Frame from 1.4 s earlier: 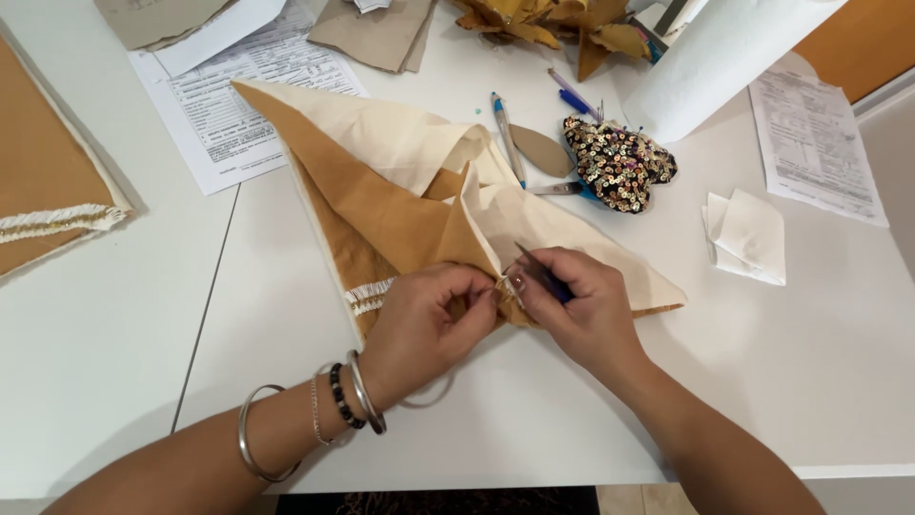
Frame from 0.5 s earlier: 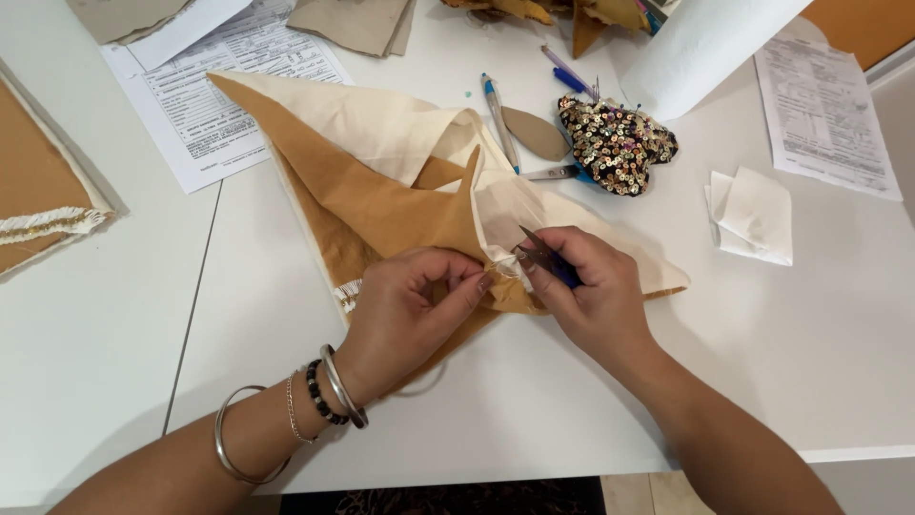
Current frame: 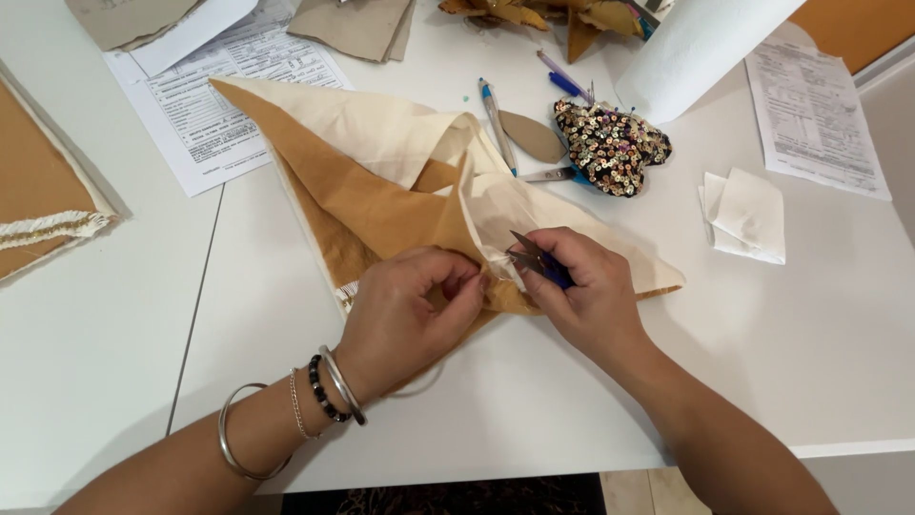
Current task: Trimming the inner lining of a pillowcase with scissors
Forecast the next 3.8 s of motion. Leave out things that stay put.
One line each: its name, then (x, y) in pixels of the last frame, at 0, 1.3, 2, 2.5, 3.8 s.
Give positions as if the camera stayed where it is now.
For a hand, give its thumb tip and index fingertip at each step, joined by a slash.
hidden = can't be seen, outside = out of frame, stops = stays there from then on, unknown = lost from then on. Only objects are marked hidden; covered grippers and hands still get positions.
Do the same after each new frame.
blue-handled thread snips: (540, 260) (508, 281) (545, 281) (544, 257) (509, 283)
left hand: (481, 282)/(472, 288) (478, 285)/(476, 290) (483, 289)/(481, 294) (493, 292)/(480, 290) (413, 290)/(407, 278)
right hand: (524, 263)/(522, 251) (514, 278)/(502, 292) (503, 278)/(507, 255) (518, 262)/(520, 243) (507, 285)/(502, 265)

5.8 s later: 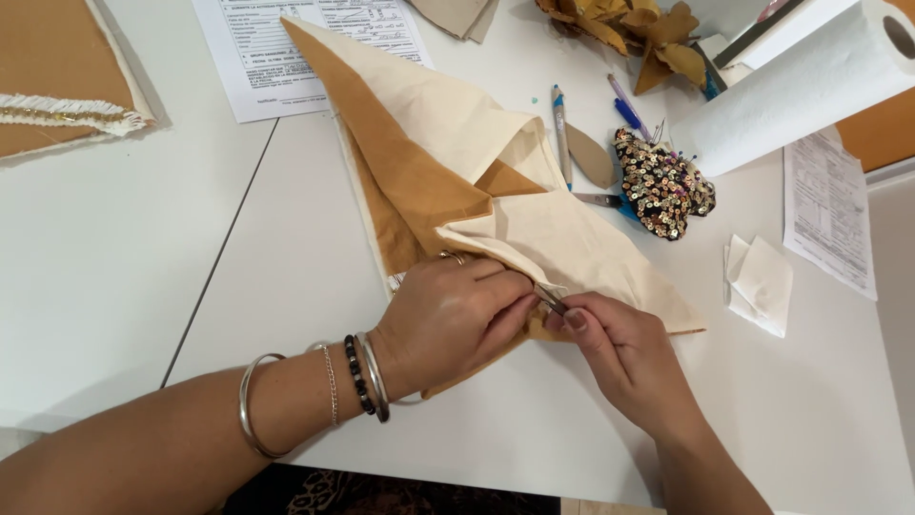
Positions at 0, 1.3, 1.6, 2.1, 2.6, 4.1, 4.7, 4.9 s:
tan and cream pillowcase: (472, 209) (472, 206) (473, 207) (474, 208) (476, 209) (493, 216) (483, 213) (485, 214)
left hand: (531, 297)/(514, 306) (524, 297)/(521, 301) (529, 294)/(524, 298) (527, 291)/(523, 290) (530, 302)/(514, 308) (524, 296)/(518, 300) (521, 297)/(516, 304) (526, 296)/(526, 299)
right hand: (576, 314)/(551, 320) (564, 300)/(554, 335) (561, 297)/(557, 335) (567, 290)/(560, 335) (587, 306)/(552, 308) (575, 334)/(549, 331) (566, 317)/(541, 320) (567, 309)/(541, 319)

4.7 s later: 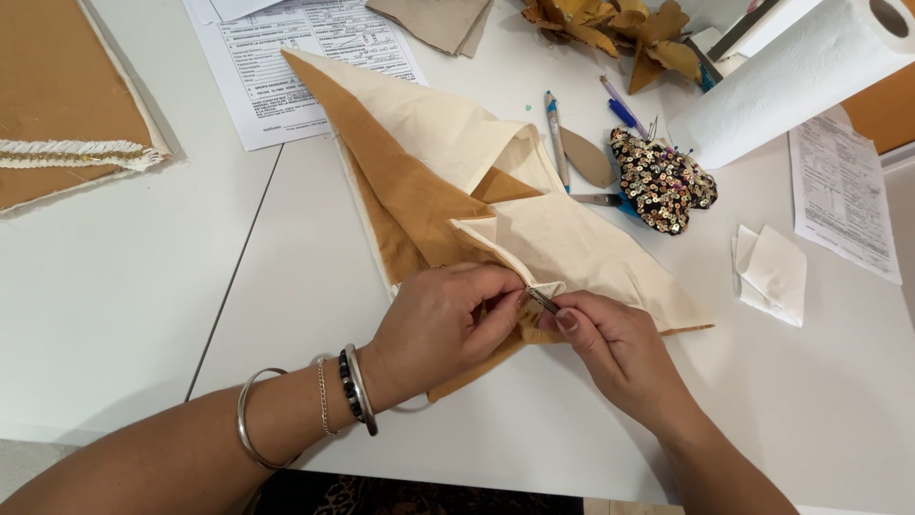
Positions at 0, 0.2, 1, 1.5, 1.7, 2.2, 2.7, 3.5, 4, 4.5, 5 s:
tan and cream pillowcase: (475, 220) (476, 221) (473, 218) (479, 215) (480, 213) (501, 218) (513, 225) (512, 226) (508, 223) stops
blue-handled thread snips: (548, 303) (547, 304) (542, 307) (571, 306) (584, 273) (582, 298) (588, 326) (559, 310) (584, 316) (567, 317) (572, 307)
left hand: (517, 298)/(513, 306) (521, 297)/(523, 300) (519, 304)/(529, 306) (521, 303)/(525, 303) (533, 304)/(532, 310) (529, 297)/(528, 301) (532, 298)/(533, 303) (530, 298)/(529, 311) (530, 311)/(525, 323) (524, 309)/(525, 309) (536, 310)/(526, 299)
right hand: (563, 315)/(541, 321) (564, 308)/(541, 319) (554, 313)/(547, 329) (541, 303)/(545, 281) (549, 279)/(549, 268) (546, 297)/(550, 285) (588, 330)/(566, 322) (560, 312)/(550, 326) (583, 332)/(561, 316) (538, 320)/(549, 297) (540, 314)/(545, 296)

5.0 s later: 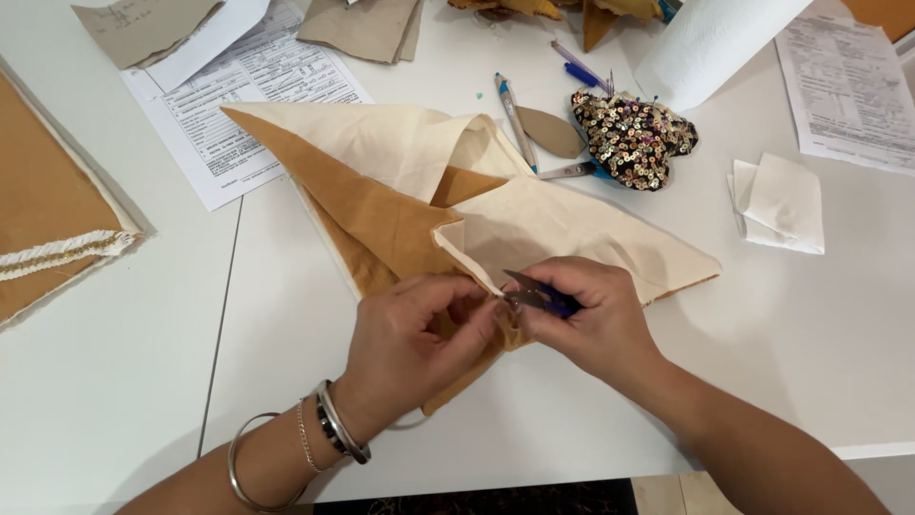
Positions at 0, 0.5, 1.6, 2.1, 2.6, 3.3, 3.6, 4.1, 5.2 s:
tan and cream pillowcase: (452, 229) (447, 229) (424, 234) (422, 234) (419, 234) (421, 235) (425, 234) (420, 230) (454, 236)
blue-handled thread snips: (543, 295) (559, 288) (518, 294) (509, 290) (511, 293) (505, 304) (502, 308) (551, 307) (543, 271)
left hand: (495, 311)/(486, 300) (486, 302)/(489, 304) (469, 296)/(474, 306) (467, 302)/(478, 310) (469, 302)/(474, 309) (465, 276)/(448, 319) (477, 288)/(460, 323) (464, 276)/(454, 309) (488, 297)/(475, 294)
right hand: (513, 309)/(514, 289) (526, 308)/(535, 264) (519, 303)/(522, 300) (520, 295)/(520, 310) (519, 296)/(525, 308) (515, 308)/(519, 313) (508, 312)/(510, 319) (518, 353)/(530, 291) (509, 279)/(502, 276)

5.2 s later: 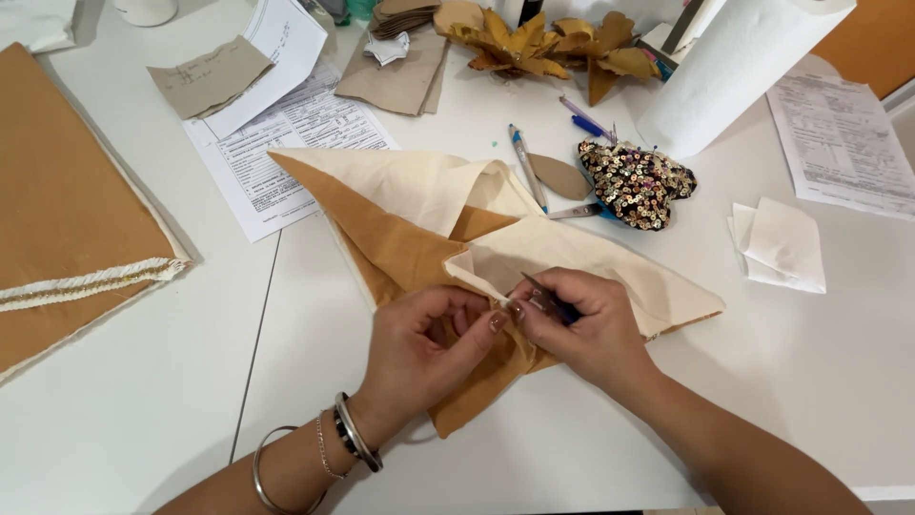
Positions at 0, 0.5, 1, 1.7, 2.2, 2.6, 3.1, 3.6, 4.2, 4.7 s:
tan and cream pillowcase: (472, 266) (468, 267) (455, 266) (438, 264) (439, 263) (438, 264) (436, 267) (457, 267) (462, 266) (443, 265)
blue-handled thread snips: (552, 299) (556, 304) (542, 298) (520, 326) (522, 318) (518, 315) (556, 322) (557, 283) (552, 316) (581, 339)
left hand: (502, 320)/(490, 318) (489, 315)/(490, 317) (485, 319)/(482, 327) (480, 319)/(483, 329) (482, 313)/(486, 325) (479, 316)/(488, 322) (477, 317)/(481, 318) (489, 325)/(493, 325) (494, 323)/(494, 320) (478, 316)/(480, 323)
right hand: (521, 306)/(515, 304) (533, 312)/(514, 281) (507, 308)/(508, 295) (532, 345)/(525, 333) (532, 335)/(528, 326) (531, 321)/(520, 329) (520, 352)/(535, 317) (518, 300)/(522, 294) (520, 320)/(519, 309) (583, 355)/(556, 331)

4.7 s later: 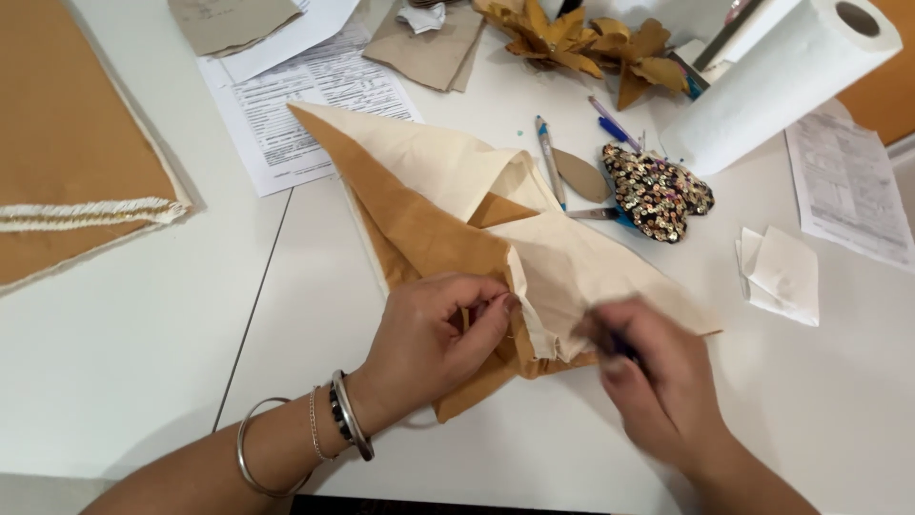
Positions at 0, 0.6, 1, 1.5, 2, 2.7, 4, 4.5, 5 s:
tan and cream pillowcase: (478, 248) (468, 246) (469, 248) (470, 248) (478, 251) (495, 255) (470, 248) stops
blue-handled thread snips: (612, 340) (536, 317) (536, 313) (537, 314) (587, 324) (581, 297) (532, 317) stops
left hand: (507, 304)/(506, 312) (502, 299)/(499, 318) (502, 298)/(494, 321) (509, 303)/(502, 326) (507, 307)/(511, 311) (527, 313)/(516, 297) (501, 299)/(489, 325) stops
right hand: (618, 357)/(581, 330) (554, 338)/(540, 328) (554, 330)/(537, 327) (549, 326)/(545, 335) (552, 343)/(560, 308) (539, 301)/(544, 293) (554, 333)/(530, 341) (552, 330)/(531, 339) (549, 325)/(536, 332)

